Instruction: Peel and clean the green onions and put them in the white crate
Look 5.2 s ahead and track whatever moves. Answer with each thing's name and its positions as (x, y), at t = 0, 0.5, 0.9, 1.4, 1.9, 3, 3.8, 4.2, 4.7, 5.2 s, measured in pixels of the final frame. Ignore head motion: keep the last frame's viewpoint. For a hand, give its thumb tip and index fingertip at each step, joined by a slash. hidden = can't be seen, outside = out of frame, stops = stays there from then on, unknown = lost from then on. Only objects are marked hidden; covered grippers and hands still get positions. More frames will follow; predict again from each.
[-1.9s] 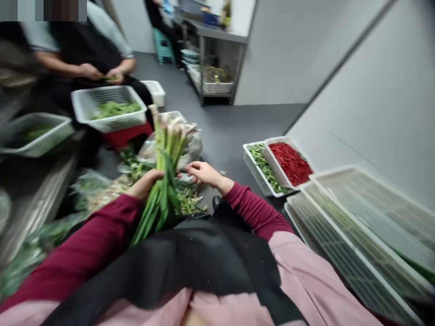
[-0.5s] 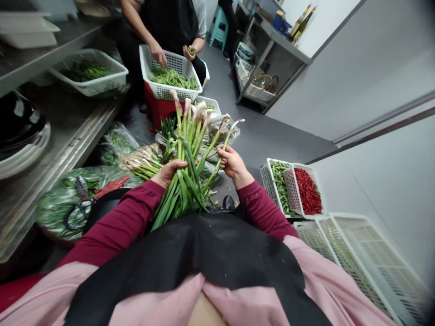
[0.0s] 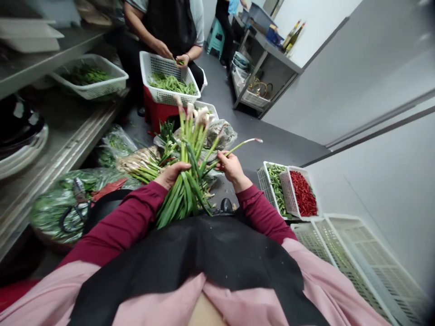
large bunch of green onions: (187, 170) (179, 170) (176, 168) stops
small bunch of peeled green onions: (212, 166) (208, 160) (203, 156) (209, 157) (210, 161) (203, 155) (206, 158) (208, 159) (208, 159) (211, 157)
left hand: (188, 167)/(201, 163) (184, 168)/(195, 163) (178, 165)/(189, 159) (179, 166)/(190, 159) (182, 167)/(192, 159) (176, 166)/(187, 161) (179, 167)/(188, 164) stops
right hand: (217, 151)/(219, 155) (247, 137)/(248, 140) (243, 150)/(244, 152) (216, 154)/(215, 155) (219, 155)/(217, 161) (241, 159)/(243, 156) (245, 142)/(246, 139) (246, 146)/(247, 142) (249, 145)/(248, 141) (220, 156)/(215, 155)

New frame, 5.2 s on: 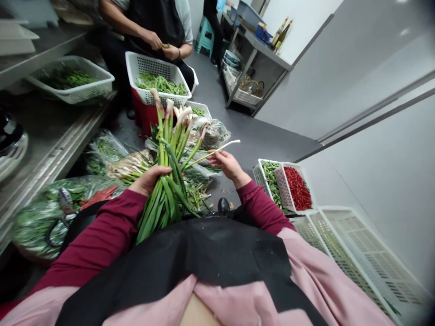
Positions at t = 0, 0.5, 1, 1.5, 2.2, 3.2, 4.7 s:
small bunch of peeled green onions: (204, 158) (227, 157) (201, 170) (224, 161) (207, 178) (202, 175) (222, 182)
left hand: (171, 171)/(182, 165) (172, 169)/(184, 163) (174, 171)/(185, 164) (175, 175)/(185, 168) (180, 176)/(187, 171) (173, 171)/(187, 167) (167, 172)/(179, 170)
right hand: (213, 158)/(208, 156) (258, 135)/(256, 133) (189, 167)/(195, 170) (234, 136)/(240, 145) (190, 163)/(198, 170) (190, 164)/(189, 165) (224, 160)/(223, 159)

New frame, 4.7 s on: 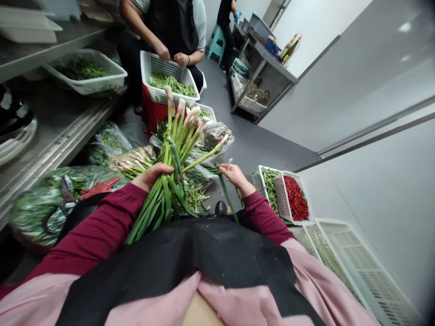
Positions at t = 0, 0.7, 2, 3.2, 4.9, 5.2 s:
small bunch of peeled green onions: (224, 183) (218, 166) (257, 156) (219, 180) (230, 169) (222, 177)
left hand: (172, 169)/(184, 168) (178, 174)/(186, 170) (178, 178)/(182, 170) (181, 178)/(185, 171) (180, 170)/(184, 169) (179, 171)/(188, 168)
right hand: (227, 162)/(226, 161) (206, 168)/(204, 171) (252, 147)/(252, 152) (215, 167)/(213, 163) (224, 165)/(226, 167) (216, 157)/(212, 164)

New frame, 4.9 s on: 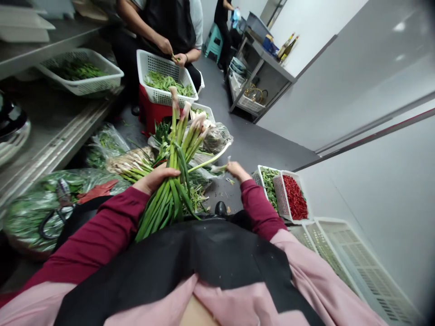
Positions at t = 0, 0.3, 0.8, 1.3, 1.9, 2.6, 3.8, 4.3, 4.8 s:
large bunch of green onions: (172, 173) (173, 174) (178, 175) (179, 172) (184, 173) (180, 175) (179, 178) (169, 174) (168, 171)
small bunch of peeled green onions: (230, 170) (222, 179) (248, 156) (225, 174) (225, 173) (237, 167) (218, 181) (280, 154) (224, 184)
left hand: (181, 173)/(184, 172) (179, 174)/(188, 171) (182, 172)/(198, 168) (184, 169)/(197, 163) (190, 175)/(198, 168) (185, 177)/(190, 172) (183, 179)/(193, 177) (174, 172)/(185, 168) (171, 169)/(183, 167)
right hand: (224, 166)/(226, 168) (217, 158)/(212, 165) (235, 144)/(233, 147) (217, 155)/(218, 159) (220, 157)/(220, 156) (248, 148)/(247, 142) (210, 177)/(213, 179) (275, 150)/(274, 154) (217, 181)/(216, 178)

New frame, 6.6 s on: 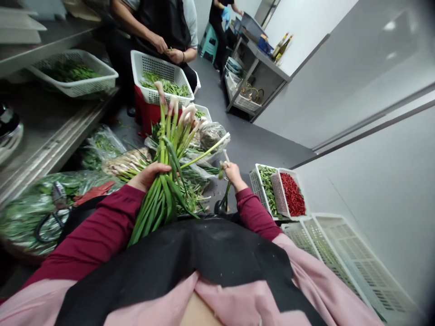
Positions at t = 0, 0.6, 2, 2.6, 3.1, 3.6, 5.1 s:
large bunch of green onions: (165, 170) (174, 174) (179, 176) (179, 175) (170, 177) (167, 171) (162, 170)
small bunch of peeled green onions: (228, 182) (214, 175) (210, 171) (213, 172) (251, 165) (230, 183) (244, 172)
left hand: (170, 169)/(179, 165) (177, 172)/(190, 169) (180, 175)/(191, 177) (182, 175)/(194, 173) (175, 177)/(182, 171) (170, 169)/(177, 166) (167, 166)/(177, 163)
right hand: (225, 164)/(224, 168) (220, 147)/(216, 157) (214, 150)/(215, 154) (218, 151)/(217, 152) (260, 143)/(256, 145) (219, 164)/(221, 168) (243, 156)/(241, 157)

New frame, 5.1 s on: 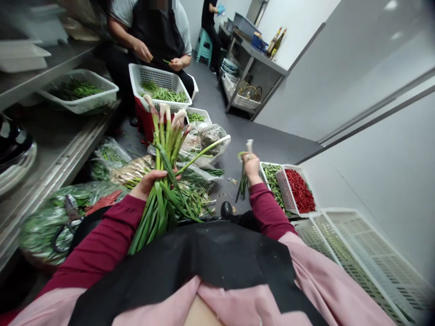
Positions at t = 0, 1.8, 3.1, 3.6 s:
large bunch of green onions: (163, 177) (168, 178) (179, 181) (175, 181)
small bunch of peeled green onions: (245, 172) (231, 187) (240, 157) (242, 177)
left hand: (168, 172)/(178, 169) (173, 175)/(184, 171) (190, 180)/(189, 176) (186, 178)/(185, 176)
right hand: (243, 156)/(241, 157) (222, 173)/(222, 170) (248, 138)/(250, 141) (229, 162)/(233, 163)

